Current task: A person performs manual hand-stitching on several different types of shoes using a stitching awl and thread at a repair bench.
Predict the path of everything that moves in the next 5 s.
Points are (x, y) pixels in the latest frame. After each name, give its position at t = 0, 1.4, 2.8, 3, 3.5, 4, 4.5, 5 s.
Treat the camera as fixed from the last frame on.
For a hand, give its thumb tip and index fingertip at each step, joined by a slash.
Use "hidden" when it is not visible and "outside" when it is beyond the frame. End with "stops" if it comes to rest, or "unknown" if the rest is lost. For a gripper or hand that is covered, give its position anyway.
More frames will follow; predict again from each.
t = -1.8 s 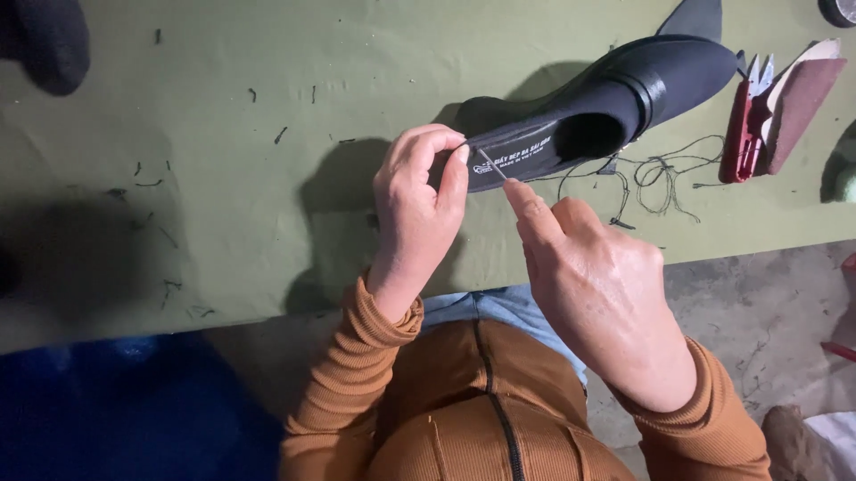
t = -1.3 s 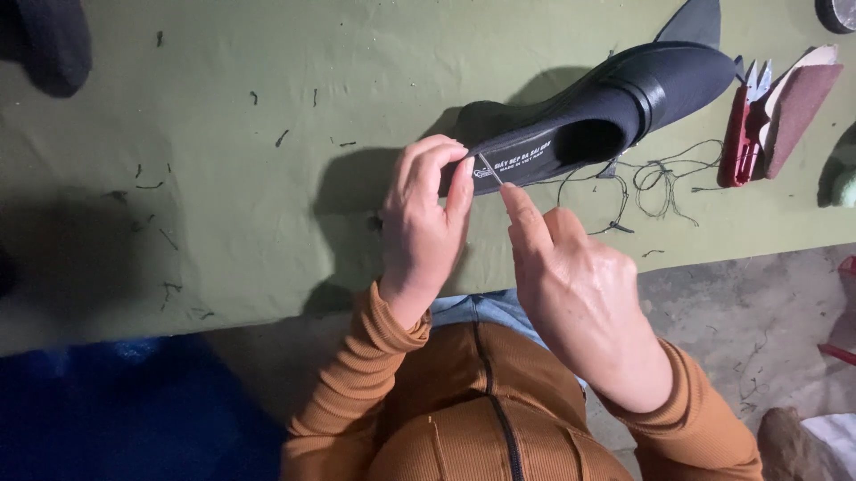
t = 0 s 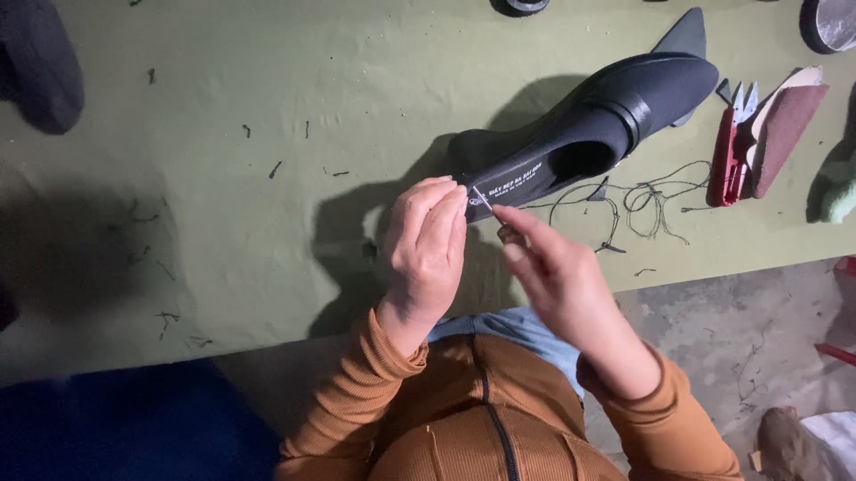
black loafer shoe: (584, 131) (579, 151) (616, 180) (619, 177) (614, 147) (597, 123) (606, 126) (614, 136)
wooden-handled stitching awl: (503, 227) (502, 243) (551, 255) (546, 256) (515, 218) (516, 175) (513, 206) (489, 198)
left hand: (462, 200)/(465, 190) (471, 223)/(452, 197) (518, 245)/(528, 243) (519, 243)/(524, 236) (481, 201)/(484, 197) (467, 157)/(469, 164) (481, 169)/(472, 159) (469, 173)/(466, 158)
right hand: (512, 249)/(497, 213) (506, 259)/(496, 234) (547, 272)/(553, 239) (547, 271)/(548, 237) (511, 243)/(518, 197) (527, 201)/(531, 157) (513, 233)/(515, 187) (499, 225)/(492, 179)

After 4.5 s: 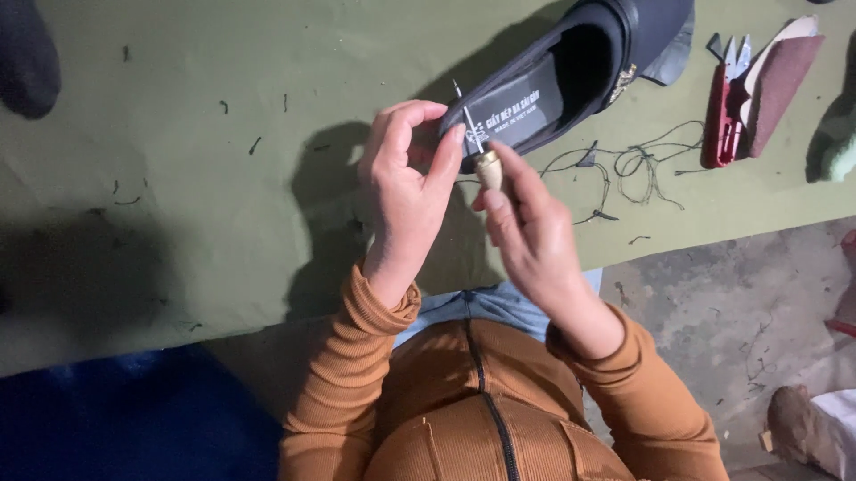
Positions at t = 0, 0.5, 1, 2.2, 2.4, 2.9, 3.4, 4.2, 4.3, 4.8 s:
black loafer shoe: (572, 64) (584, 72) (591, 80) (573, 91) (563, 92) (555, 107) (553, 135) (548, 141) (554, 130) (554, 130)
wooden-handled stitching awl: (487, 164) (464, 156) (473, 167) (465, 219) stops
long black thread: (575, 180) (575, 180) (575, 180) (575, 180) (516, 173) (532, 181) (550, 234) (493, 210) (490, 211) (450, 210)
left hand: (452, 126)/(442, 115) (440, 131)/(435, 114) (444, 134)/(442, 120) (431, 111)/(435, 101) (428, 107)/(431, 96) (434, 134)/(433, 125) (436, 169)/(434, 167) (429, 194)/(418, 181) (414, 202)/(401, 184) (422, 214)/(430, 187)
right hand: (490, 194)/(490, 147) (475, 186)/(467, 140) (477, 204)/(482, 156) (571, 184)/(576, 168) (519, 168)/(517, 169) (550, 172)/(549, 183) (593, 212)/(598, 225) (513, 200)/(516, 205) (509, 196)/(513, 199) (466, 171)/(471, 177)

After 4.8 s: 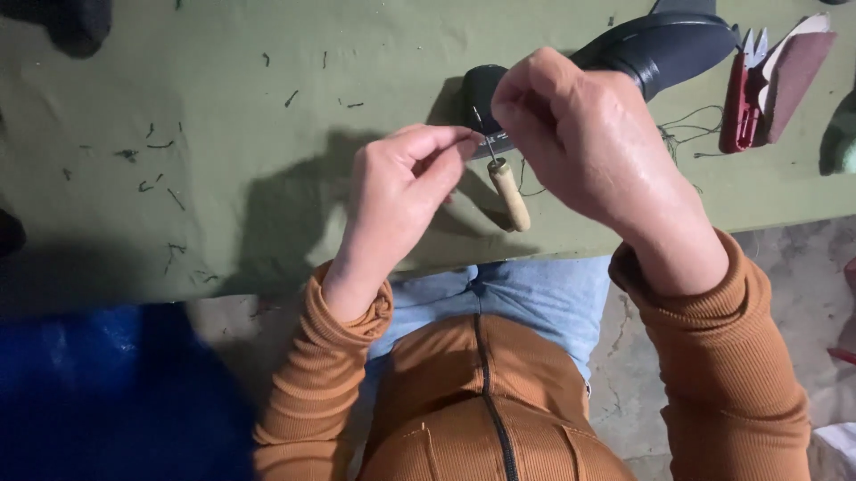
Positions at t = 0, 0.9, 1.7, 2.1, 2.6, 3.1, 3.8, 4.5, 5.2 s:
long black thread: (498, 131) (506, 127) (493, 119) (486, 121) (484, 124) (504, 157) (494, 127) (487, 134) (478, 138)
left hand: (464, 148)/(473, 124) (449, 118)/(456, 112) (473, 82)/(470, 102) (459, 92)/(464, 107) (460, 129)/(466, 128) (463, 139)/(466, 132) (473, 142)/(475, 150) (471, 135)/(477, 131) (467, 133)/(471, 126)
right hand: (511, 104)/(516, 111) (525, 89)/(536, 103) (504, 132)/(509, 136) (504, 133)/(509, 139) (512, 122)/(515, 133) (488, 183)/(479, 176) (510, 118)/(507, 114) (490, 147)/(488, 143) (488, 151)/(486, 147)

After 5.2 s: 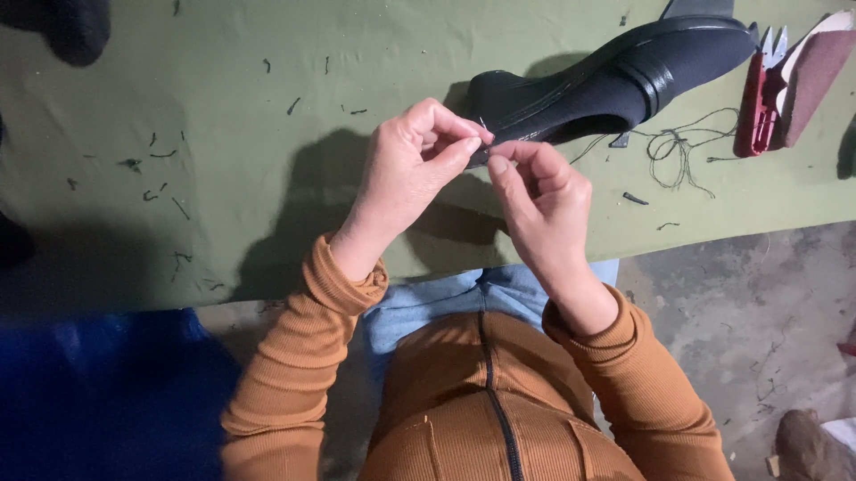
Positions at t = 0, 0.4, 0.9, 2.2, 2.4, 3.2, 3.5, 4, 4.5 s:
long black thread: (486, 152) (465, 176) (467, 176) (472, 137) (462, 132) (486, 134) (487, 151) (475, 173) (465, 133)
left hand: (474, 142)/(478, 135) (459, 150)/(464, 146) (464, 132)/(472, 132) (465, 142)/(466, 145) (466, 139)/(462, 146) (465, 140)/(465, 140) (464, 137)/(465, 138) (459, 140)/(462, 143) (456, 148)/(460, 146)
right hand: (496, 161)/(493, 156) (468, 201)/(459, 198) (454, 214)/(452, 209) (480, 122)/(487, 125) (458, 108)/(466, 118) (527, 116)/(528, 137) (503, 172)/(513, 187) (474, 199)/(495, 215) (455, 84)/(481, 107)

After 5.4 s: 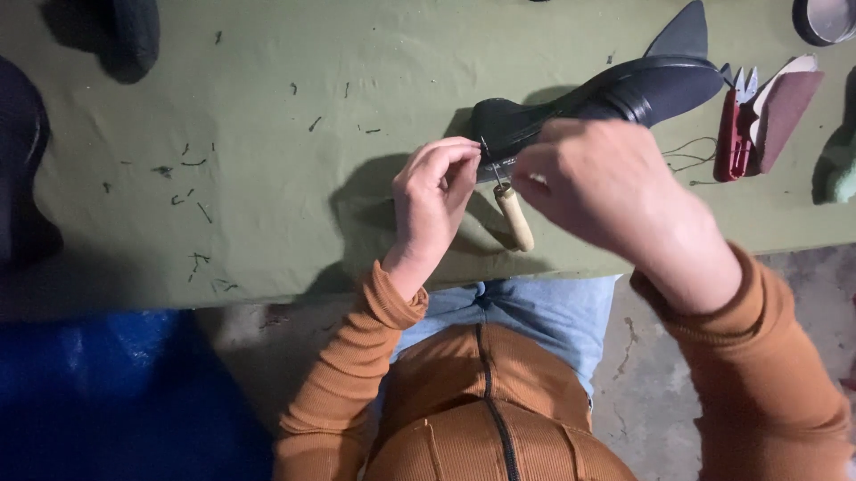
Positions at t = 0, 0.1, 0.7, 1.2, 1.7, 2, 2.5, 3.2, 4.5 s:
black loafer shoe: (595, 107) (595, 107) (595, 107) (595, 107) (595, 107) (595, 107) (582, 126) (593, 101) (611, 88)
wooden-handled stitching awl: (506, 198) (506, 198) (506, 198) (506, 198) (506, 198) (506, 198) (504, 192) (510, 201) (522, 193)
long black thread: (498, 164) (494, 171) (507, 263) (483, 267) (458, 299) (453, 305) (453, 310) (459, 305) (454, 299)
left hand: (473, 153)/(476, 155) (473, 155)/(476, 157) (472, 163)/(476, 159) (483, 171)/(480, 159) (484, 163)/(483, 164) (488, 163)/(484, 168) (483, 161)/(479, 162) (485, 150)/(481, 149) (489, 131)/(490, 112)
right hand: (528, 157)/(546, 188) (515, 183)/(526, 204) (417, 286)/(412, 283) (398, 309)/(400, 319) (385, 358)/(396, 373) (473, 326)/(473, 327) (493, 210)/(513, 177) (499, 214)/(511, 189) (520, 207)/(526, 181)

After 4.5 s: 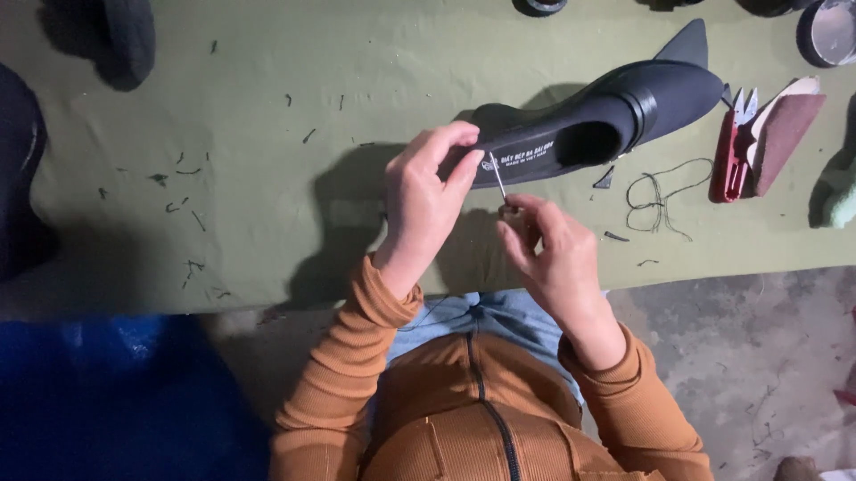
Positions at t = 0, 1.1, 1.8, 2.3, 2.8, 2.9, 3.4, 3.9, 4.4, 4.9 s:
wooden-handled stitching awl: (510, 211) (518, 185) (543, 216) (514, 197) (514, 203) (513, 202) (509, 200) (502, 192) (517, 195) (499, 187)
long black thread: (439, 315) (446, 304) (428, 309) (424, 316) (424, 245) (422, 247) (421, 248) (447, 304) (448, 296) hidden
left hand: (476, 151)/(476, 133) (478, 125)/(491, 108) (463, 107)/(472, 104) (472, 117)/(480, 115) (469, 120)/(477, 122) (469, 122)/(476, 125) (469, 125)/(479, 131) (472, 133)/(476, 124) (472, 151)/(474, 142) (476, 150)/(475, 142)
right hand: (507, 225)/(514, 200) (515, 198)/(522, 172) (549, 211)/(527, 203) (515, 198)/(511, 185) (515, 203)/(508, 187) (514, 203)/(507, 187) (510, 200)/(502, 189) (500, 202)/(503, 174) (509, 211)/(518, 177) (499, 196)/(497, 173)

